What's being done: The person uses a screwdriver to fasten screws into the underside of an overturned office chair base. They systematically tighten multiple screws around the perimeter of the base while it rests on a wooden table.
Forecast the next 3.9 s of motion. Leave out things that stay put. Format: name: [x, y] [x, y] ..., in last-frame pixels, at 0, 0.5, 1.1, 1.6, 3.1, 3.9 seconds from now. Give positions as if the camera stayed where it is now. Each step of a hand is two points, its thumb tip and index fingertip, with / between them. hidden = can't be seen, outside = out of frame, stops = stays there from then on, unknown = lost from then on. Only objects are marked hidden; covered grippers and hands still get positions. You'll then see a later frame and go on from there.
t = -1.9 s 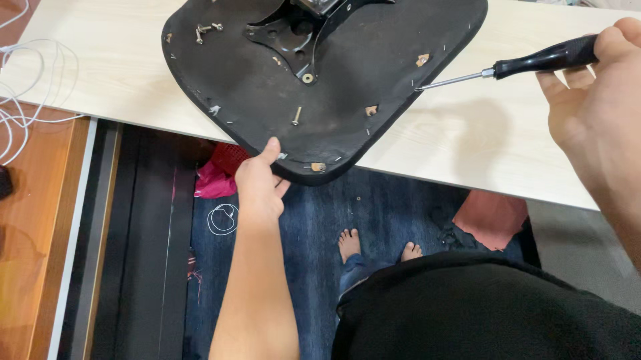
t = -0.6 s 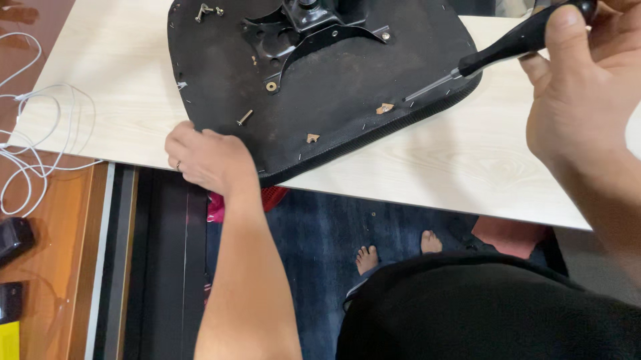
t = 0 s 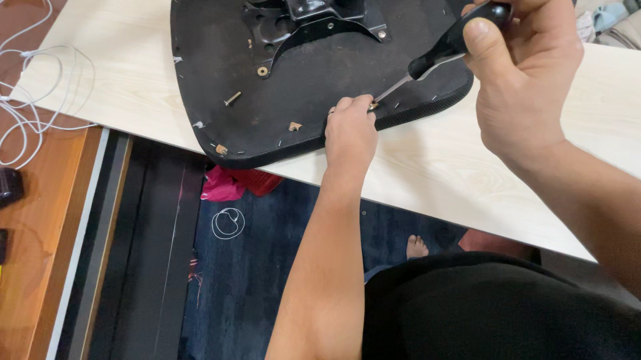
black-handled screwdriver: [437, 55] [433, 60] [403, 64] [400, 54] [402, 50] [407, 55]
left hand: [370, 115]/[370, 96] [373, 113]/[373, 98] [383, 106]/[374, 95] [389, 97]/[380, 105] [389, 102]/[378, 101] [384, 101]/[376, 103]
right hand: [473, 28]/[488, 20] [453, 41]/[471, 17] [411, 58]/[407, 24] [409, 49]/[401, 8] [401, 44]/[404, 3] [412, 42]/[416, 5]

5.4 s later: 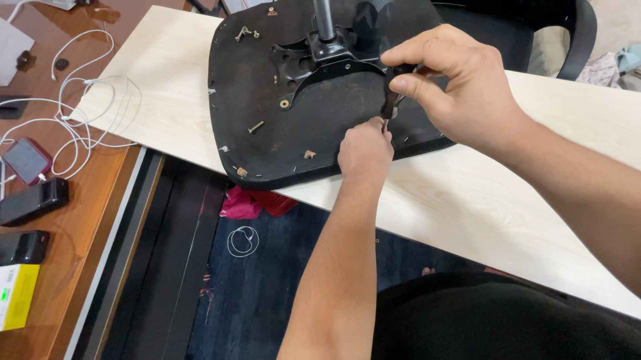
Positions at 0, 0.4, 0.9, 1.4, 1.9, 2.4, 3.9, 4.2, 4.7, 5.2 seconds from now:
black-handled screwdriver: [393, 93] [400, 91] [402, 93] [418, 83] [413, 85] [410, 91] [402, 95] [404, 98] stops
left hand: [388, 133]/[384, 131] [387, 135]/[382, 133] [397, 131]/[389, 120] [417, 101]/[411, 77] [417, 98]/[407, 80] [379, 151]/[379, 119] [389, 139]/[386, 134] [389, 139]/[385, 133] [388, 141]/[383, 135] [387, 141]/[383, 138]
right hand: [398, 83]/[391, 61] [409, 76]/[403, 53] [412, 86]/[401, 64] [402, 88]/[419, 44] [412, 90]/[415, 62] [420, 75]/[427, 53] [390, 101]/[406, 75] [410, 85]/[422, 68] [404, 83]/[429, 69] [415, 98]/[417, 83]

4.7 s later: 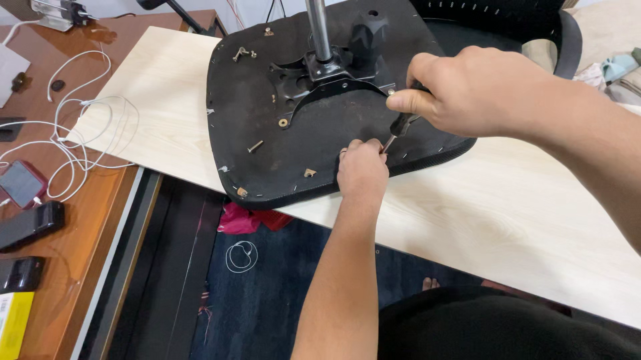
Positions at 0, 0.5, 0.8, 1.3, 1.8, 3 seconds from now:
black-handled screwdriver: [404, 118] [401, 120] [405, 116] [405, 114] [402, 115] [401, 99]
left hand: [385, 155]/[380, 149] [385, 155]/[380, 152] [384, 155]/[380, 151] [385, 155]/[382, 150] [383, 153]/[380, 149] [377, 164]/[372, 129]
right hand: [402, 103]/[425, 88] [413, 117]/[414, 102] [407, 99]/[429, 79] [415, 112]/[413, 99] [413, 107]/[418, 91] [402, 90]/[409, 66]

